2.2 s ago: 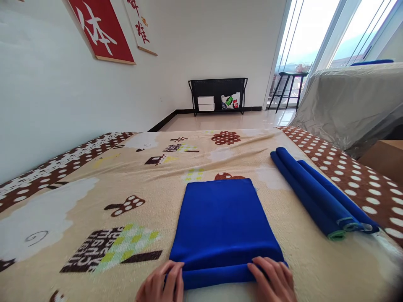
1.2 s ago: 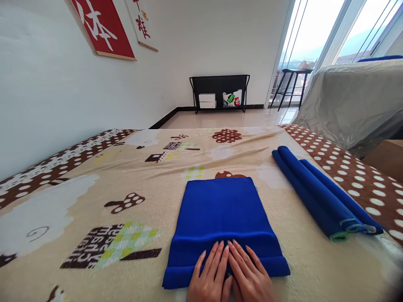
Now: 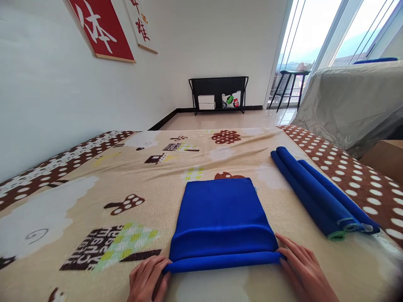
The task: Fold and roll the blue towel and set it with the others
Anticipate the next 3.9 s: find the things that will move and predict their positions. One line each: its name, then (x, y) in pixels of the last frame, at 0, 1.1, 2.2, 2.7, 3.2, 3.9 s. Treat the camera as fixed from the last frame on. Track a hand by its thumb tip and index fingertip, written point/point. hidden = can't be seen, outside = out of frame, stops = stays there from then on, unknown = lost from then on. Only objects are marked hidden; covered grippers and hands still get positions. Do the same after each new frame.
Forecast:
blue towel: (223, 226) (222, 220) (222, 222) (223, 222) (222, 237) (223, 235)
left hand: (164, 274)/(171, 263) (189, 264)/(195, 245) (172, 272)/(185, 253) (168, 266)/(183, 251) unknown
right hand: (282, 263)/(277, 253) (258, 260)/(251, 241) (274, 257)/(266, 238) (275, 252)/(269, 242) (277, 266)/(265, 252) (259, 266)/(253, 246)

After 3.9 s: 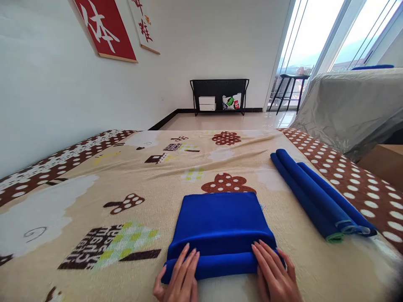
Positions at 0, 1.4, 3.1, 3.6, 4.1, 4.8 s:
blue towel: (224, 236) (224, 233) (224, 236) (223, 232) (223, 245) (222, 241)
left hand: (189, 270)/(198, 252) (198, 258)/(199, 237) (173, 275)/(184, 262) (171, 271)/(184, 254) (173, 274)/(185, 257) (193, 266)/(196, 243)
right hand: (260, 267)/(254, 247) (246, 256)/(250, 231) (280, 267)/(273, 253) (278, 260)/(270, 246) (280, 268)/(268, 252) (251, 264)/(252, 238)

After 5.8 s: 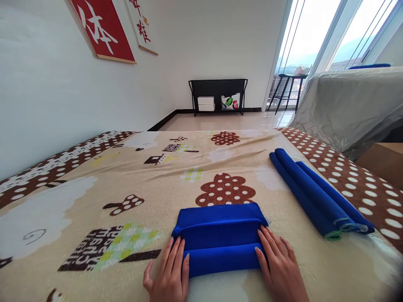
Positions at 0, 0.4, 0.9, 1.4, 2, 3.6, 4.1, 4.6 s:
blue towel: (220, 240) (222, 240) (220, 239) (222, 237) (221, 238) (225, 257) (223, 245) (224, 246)
left hand: (184, 258)/(186, 240) (224, 259)/(227, 240) (191, 255)/(190, 236) (221, 245)/(224, 228) (207, 241)/(206, 224) (171, 280)/(188, 265) (219, 261)/(226, 240) (222, 256)/(222, 234)
right hand: (256, 252)/(258, 231) (232, 257)/(226, 238) (256, 245)/(256, 226) (228, 244)/(223, 227) (243, 238)/(244, 221) (282, 275)/(270, 263) (229, 255)/(225, 238) (232, 251)/(235, 230)

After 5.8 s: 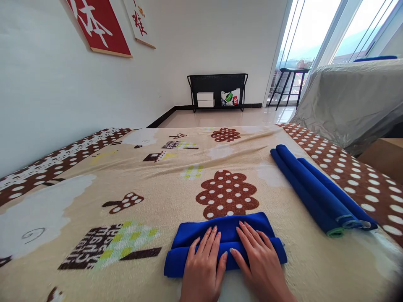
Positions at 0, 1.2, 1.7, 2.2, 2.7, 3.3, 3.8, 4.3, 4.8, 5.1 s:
blue towel: (225, 244) (225, 244) (225, 244) (224, 243) (223, 243) (225, 242) (225, 243) (226, 263) (225, 255) (224, 254)

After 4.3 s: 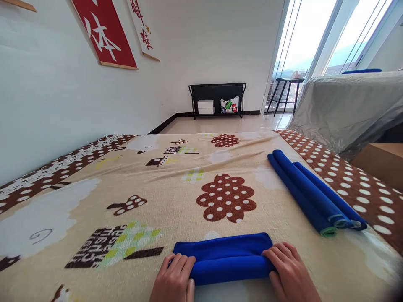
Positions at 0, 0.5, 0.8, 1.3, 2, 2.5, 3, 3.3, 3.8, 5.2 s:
blue towel: (225, 260) (224, 253) (224, 252) (224, 252) (222, 253) (222, 246) (224, 245) (222, 246) (222, 244) hidden
left hand: (183, 275)/(198, 261) (221, 258)/(226, 238) (216, 259)/(216, 240) (225, 260)/(234, 241) (178, 262)/(187, 243) (191, 259)/(202, 240) (212, 256)/(220, 234) (194, 257)/(198, 236) (179, 253)/(186, 238) (232, 265)/(240, 264)
right hand: (274, 267)/(262, 259) (243, 259)/(230, 237) (245, 258)/(238, 238) (232, 257)/(228, 241) (265, 260)/(258, 237) (266, 252)/(255, 230) (244, 249)/(232, 231) (258, 246)/(248, 230) (271, 245)/(258, 230) unknown

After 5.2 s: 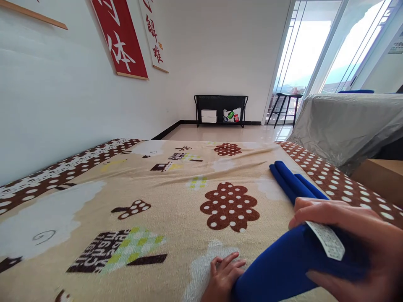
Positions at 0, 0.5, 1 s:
left hand: (236, 275)/(244, 274) outside/(246, 267) (251, 301)/(246, 271)

